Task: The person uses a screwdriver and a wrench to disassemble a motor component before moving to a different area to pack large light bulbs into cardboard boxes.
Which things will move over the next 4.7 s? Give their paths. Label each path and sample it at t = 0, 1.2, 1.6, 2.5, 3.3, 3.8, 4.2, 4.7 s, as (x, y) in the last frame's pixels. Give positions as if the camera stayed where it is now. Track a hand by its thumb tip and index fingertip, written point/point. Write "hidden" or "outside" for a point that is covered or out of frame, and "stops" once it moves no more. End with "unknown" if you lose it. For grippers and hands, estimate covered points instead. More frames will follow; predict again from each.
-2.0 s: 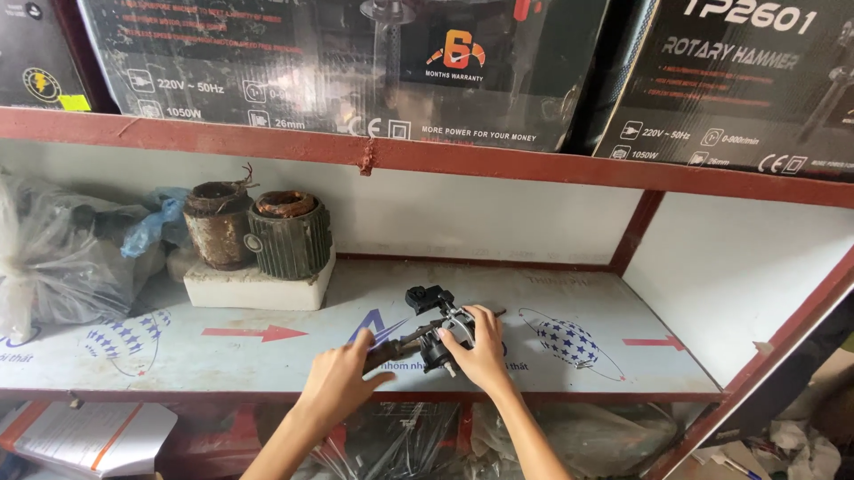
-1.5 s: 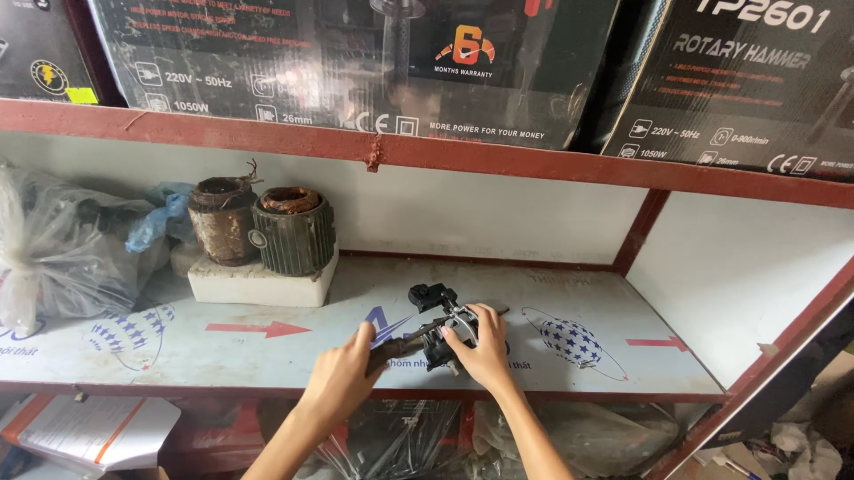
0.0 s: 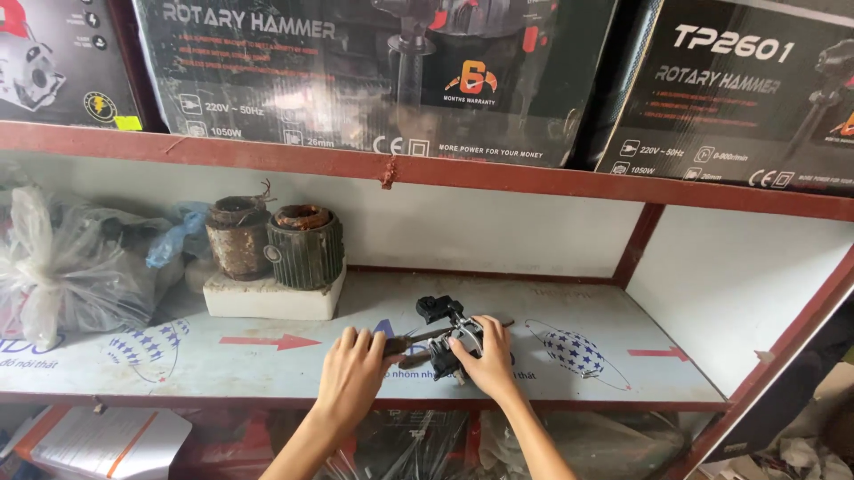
black and silver motor component: (451, 339) (452, 338) (452, 337) (444, 333) (430, 328) (428, 327) (432, 328) (433, 334)
screwdriver with thick dark handle: (398, 344) (393, 358) (394, 354) (398, 337) (373, 331) (371, 340) (370, 347) (370, 347)
left hand: (397, 358)/(379, 345) (397, 379)/(381, 345) (399, 362)/(374, 366) (400, 351)/(385, 336) (376, 338)/(357, 342) (421, 316)/(407, 318) (431, 313)/(423, 311) (427, 326)/(419, 328)
right hand: (452, 341)/(474, 317) (452, 340)/(475, 317) (452, 341)/(475, 318) (446, 339)/(469, 314) (430, 330)/(446, 306) (429, 332)/(437, 305) (432, 333)/(444, 305) (431, 342)/(445, 315)

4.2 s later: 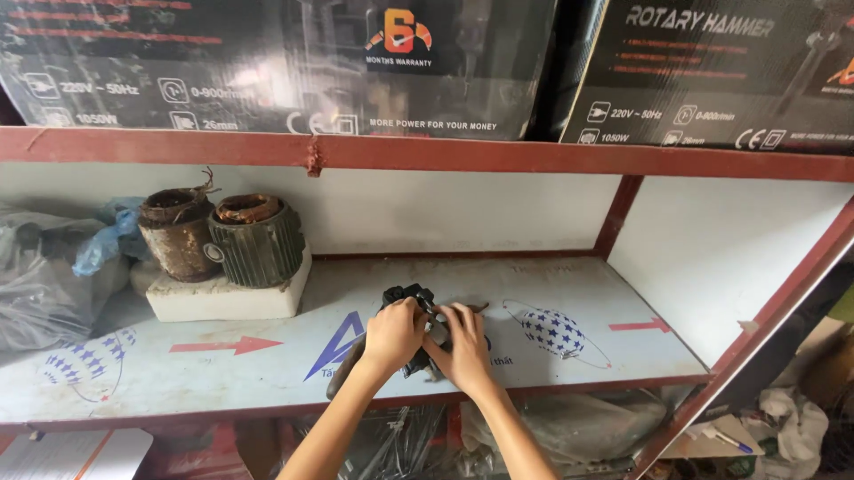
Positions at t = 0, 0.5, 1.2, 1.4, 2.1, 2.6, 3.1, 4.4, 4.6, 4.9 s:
screwdriver with thick dark handle: (347, 368) (347, 368) (347, 368) (347, 368) (347, 368) (347, 368) (349, 352) (362, 378) stops
left hand: (424, 317)/(416, 314) (421, 330)/(413, 332) (513, 334)/(504, 330) (553, 336)/(546, 335) (559, 348)/(553, 348) (533, 364)/(526, 358) (351, 361)/(337, 352) (368, 391)/(355, 381) stops
right hand: (426, 338)/(438, 307) (426, 348)/(439, 317) (512, 354)/(537, 313) (575, 351)/(588, 325) (587, 355)/(577, 335) (541, 338)/(530, 316) (372, 376)/(356, 353) (430, 365)/(444, 309) stops

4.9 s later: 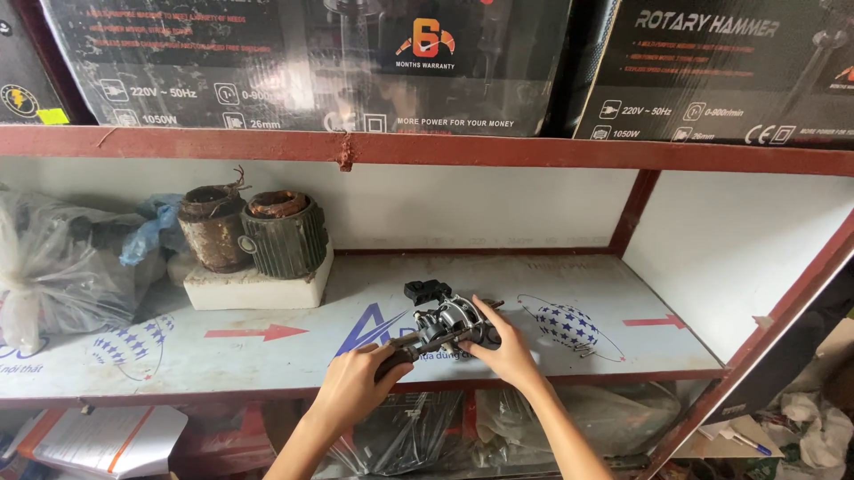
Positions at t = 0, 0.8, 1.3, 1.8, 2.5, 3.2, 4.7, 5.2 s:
left hand: (408, 366)/(396, 357) (402, 361)/(393, 360) (398, 378)/(392, 358) (412, 379)/(393, 348) (412, 370)/(386, 366) (398, 381)/(386, 353) (408, 365)/(384, 357) (410, 367)/(381, 360)
right hand: (461, 346)/(473, 295) (461, 344)/(475, 307) (462, 343)/(471, 315) stops

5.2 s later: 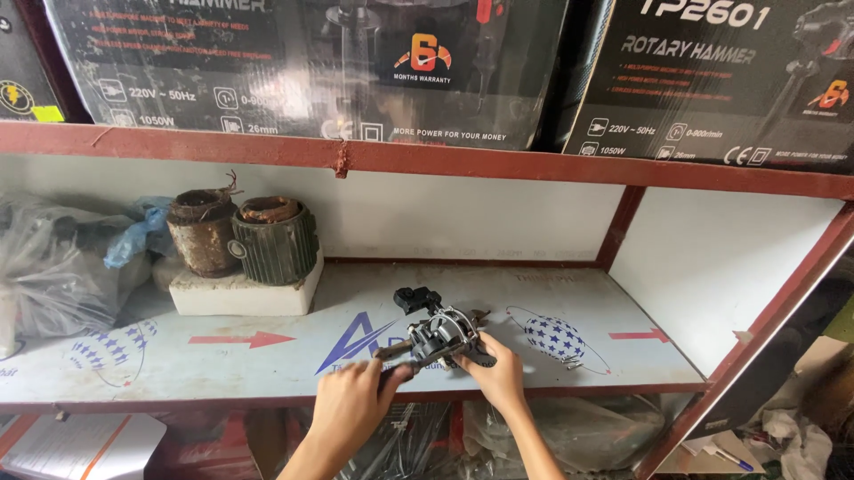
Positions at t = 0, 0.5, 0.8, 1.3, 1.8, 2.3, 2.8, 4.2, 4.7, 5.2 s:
black and silver motor component: (440, 332) (441, 336) (443, 333) (444, 332) (445, 333) (442, 337) (430, 324) (420, 325) (438, 333) (438, 329)
screwdriver with thick dark handle: (403, 369) (399, 377) (400, 365) (400, 365) (401, 371) (405, 381) (389, 358) (396, 371) (398, 359) (397, 366)
left hand: (407, 380)/(377, 372) (397, 390)/(374, 380) (401, 378)/(376, 370) (404, 375)/(377, 364) (403, 379)/(380, 373) (410, 398)/(386, 388) (382, 370)/(366, 351) (397, 386)/(374, 374) (395, 373)/(373, 360) (398, 376)/(375, 361)
right hand: (456, 356)/(468, 333) (457, 360)/(466, 338) (457, 358)/(466, 342) (459, 358)/(467, 339) (460, 358)/(470, 338) (460, 361)/(472, 340) (446, 349)/(455, 327) (437, 348)/(444, 327) (453, 358)/(466, 332) (456, 357)/(463, 334)

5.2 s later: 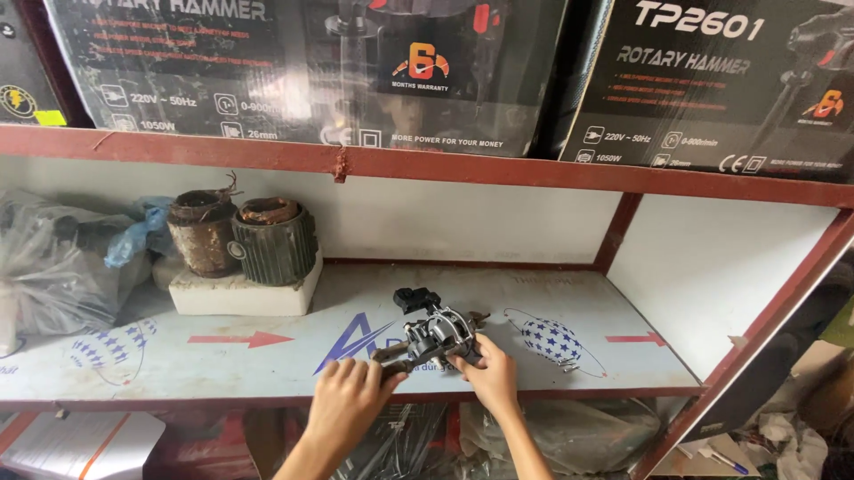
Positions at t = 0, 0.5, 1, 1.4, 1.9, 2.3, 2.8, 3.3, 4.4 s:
black and silver motor component: (436, 331) (437, 333) (424, 331) (421, 326) (418, 323) (419, 323) (422, 322) (421, 325) (430, 319)
screwdriver with thick dark handle: (396, 368) (383, 378) (384, 386) (342, 320) stops
left hand: (397, 379)/(374, 363) (400, 386)/(378, 363) (417, 388)/(382, 363) (367, 327)/(350, 341) (365, 335)/(352, 332) (440, 341)/(435, 324) (430, 343)/(432, 322) (442, 344)/(441, 329) (449, 339)/(449, 322)
right hand: (455, 359)/(461, 335) (454, 356)/(463, 335) (455, 356)/(452, 331) (440, 352)/(452, 327) (439, 349)/(453, 323) (441, 355)/(455, 326) (444, 354)/(455, 326) (450, 360)/(454, 329) (451, 353)/(462, 326)

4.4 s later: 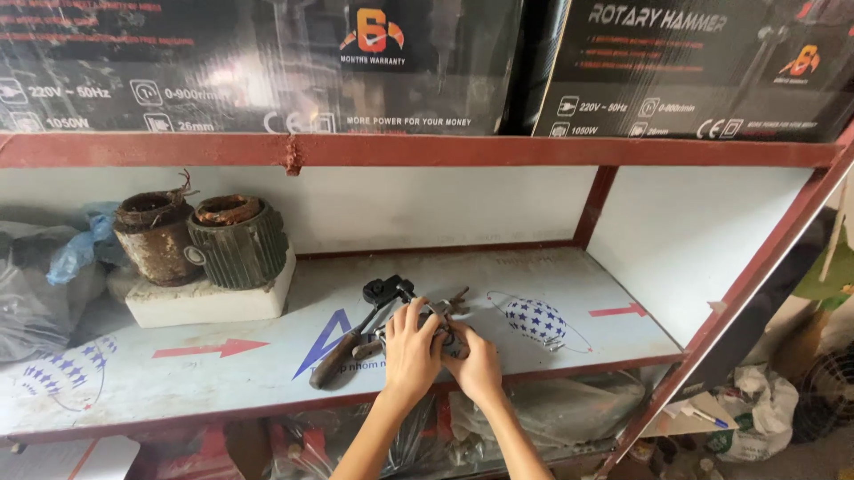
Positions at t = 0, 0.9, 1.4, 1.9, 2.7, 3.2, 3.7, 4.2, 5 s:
black and silver motor component: (419, 321) (426, 325) (440, 322) (408, 316) (408, 316) (408, 316) (408, 316) (408, 316) (340, 337)
long screwdriver with brown wooden handle: (371, 348) (371, 348) (371, 348) (371, 348) (371, 348) (371, 348) (371, 348) (338, 346) (299, 344)
small metal screw: hidden hidden hidden (478, 348) (521, 349) (520, 347) hidden hidden hidden
left hand: (438, 336)/(438, 319) (436, 355)/(437, 328) (443, 360)/(438, 345) (468, 357)/(466, 354) (514, 354)/(510, 351) (510, 348)/(507, 347) (513, 354)/(506, 355) (317, 356)/(319, 355) (304, 348)/(307, 338)
right hand: (441, 350)/(450, 321) (447, 352)/(462, 326) (458, 350)/(471, 327) (494, 361)/(493, 349) (533, 350)/(531, 343) (530, 352)/(530, 346) (531, 342)/(531, 341) (380, 391)/(378, 367) (335, 370)/(341, 341)

